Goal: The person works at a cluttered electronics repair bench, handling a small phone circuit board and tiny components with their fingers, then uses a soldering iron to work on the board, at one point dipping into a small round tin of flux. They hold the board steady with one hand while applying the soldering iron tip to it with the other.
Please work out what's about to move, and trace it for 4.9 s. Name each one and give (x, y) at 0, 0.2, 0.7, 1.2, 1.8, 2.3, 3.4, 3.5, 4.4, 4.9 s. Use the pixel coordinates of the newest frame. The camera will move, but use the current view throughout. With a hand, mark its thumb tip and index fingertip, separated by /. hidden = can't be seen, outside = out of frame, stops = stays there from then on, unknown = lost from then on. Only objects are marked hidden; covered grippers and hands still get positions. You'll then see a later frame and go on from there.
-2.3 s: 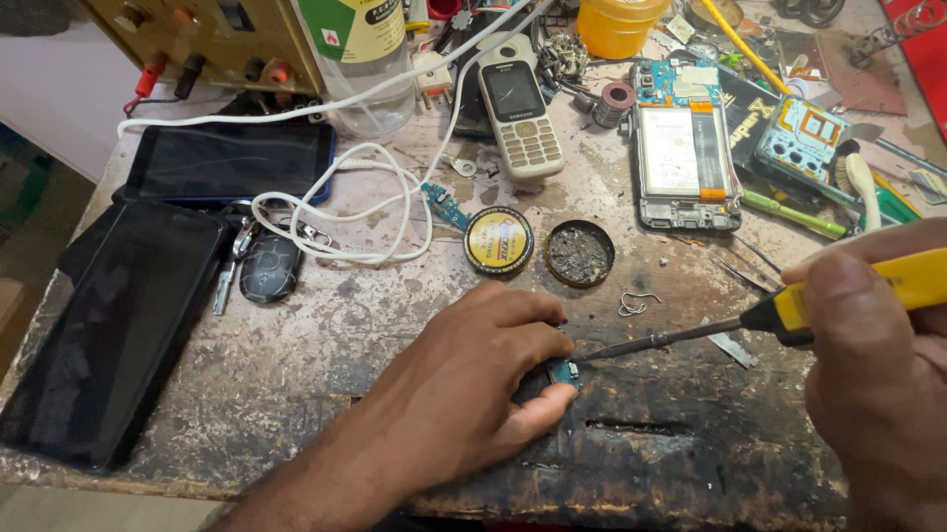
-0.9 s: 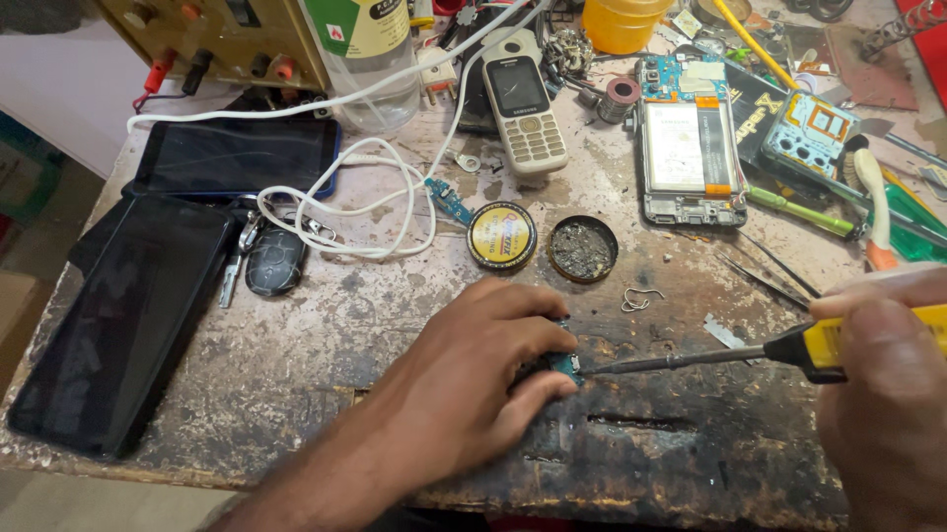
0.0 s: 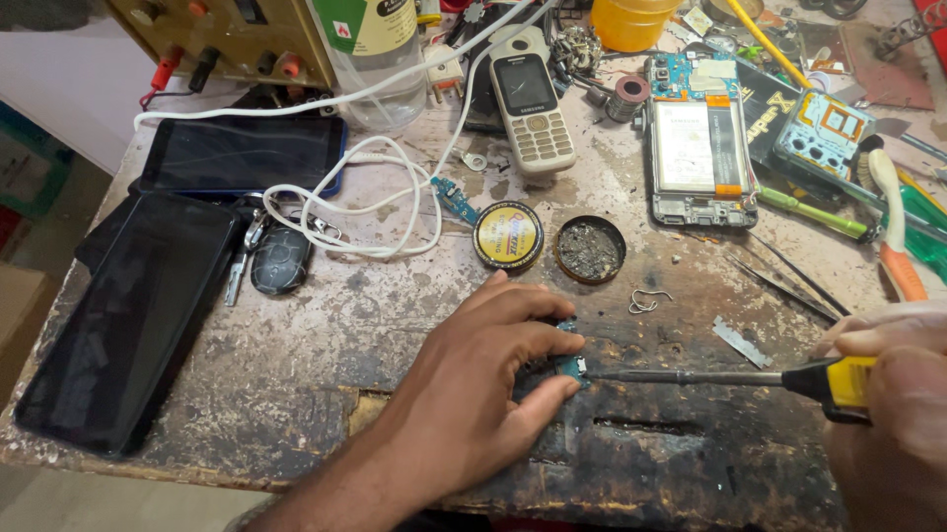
right hand: (869, 352)/(842, 368) (868, 358)/(843, 370) (862, 360)/(841, 369) (851, 369)/(834, 371) (846, 376)/(833, 374) (845, 372)/(831, 368) (830, 362)/(832, 362) (826, 362)/(831, 364) (812, 359)/(833, 364) (808, 361)/(837, 369)

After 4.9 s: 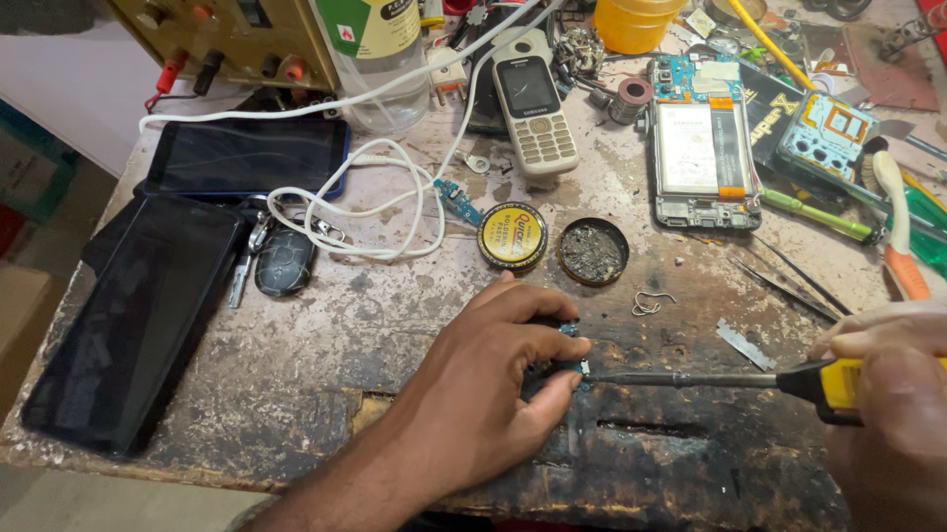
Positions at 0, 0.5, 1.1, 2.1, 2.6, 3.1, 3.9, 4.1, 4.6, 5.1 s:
yellow-handled soldering iron: (802, 381) (807, 379) (874, 351) (823, 268) (858, 363) (817, 368) (821, 374) (821, 373) (826, 384) (819, 381)
left hand: (570, 383)/(579, 353) (566, 382)/(575, 353) (560, 383)/(582, 345) (560, 397)/(587, 345) (560, 396)/(592, 344) (557, 396)/(593, 345) (575, 404)/(596, 349) (575, 403)/(595, 348) (575, 403)/(592, 348) (561, 386)/(589, 345)
right hand: (812, 363)/(841, 371) (813, 364)/(851, 376) (891, 343)/(883, 341) (922, 229)/(877, 252) (886, 333)/(895, 339) (845, 345)/(869, 354) (887, 350)/(870, 352) (919, 348)/(868, 350) (829, 359)/(861, 346) (896, 361)/(868, 358)

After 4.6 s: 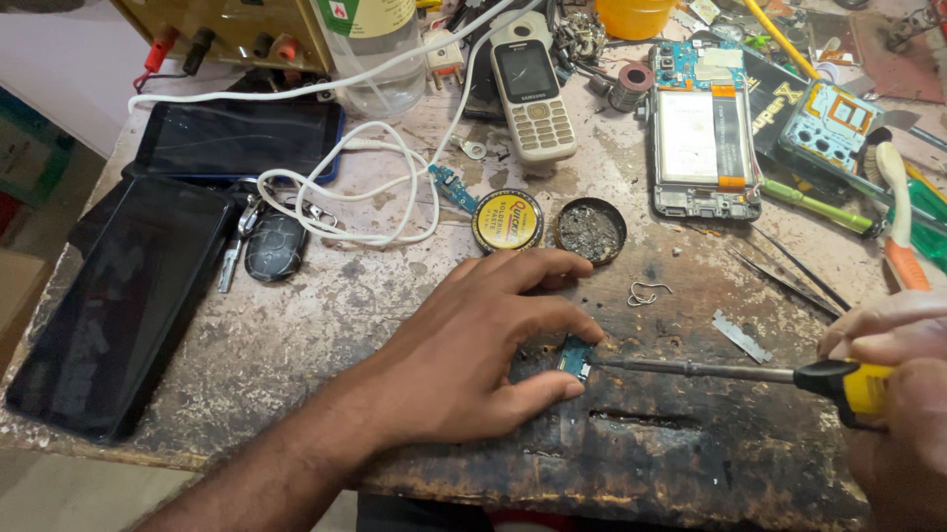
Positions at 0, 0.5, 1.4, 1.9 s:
yellow-handled soldering iron: (821, 378) (814, 376) (805, 364) (797, 347)
left hand: (570, 394)/(588, 339) (556, 376)/(584, 336) stops
right hand: (826, 354)/(858, 341) (892, 357)/(864, 353) (825, 340)/(850, 350) (882, 316)/(848, 339)

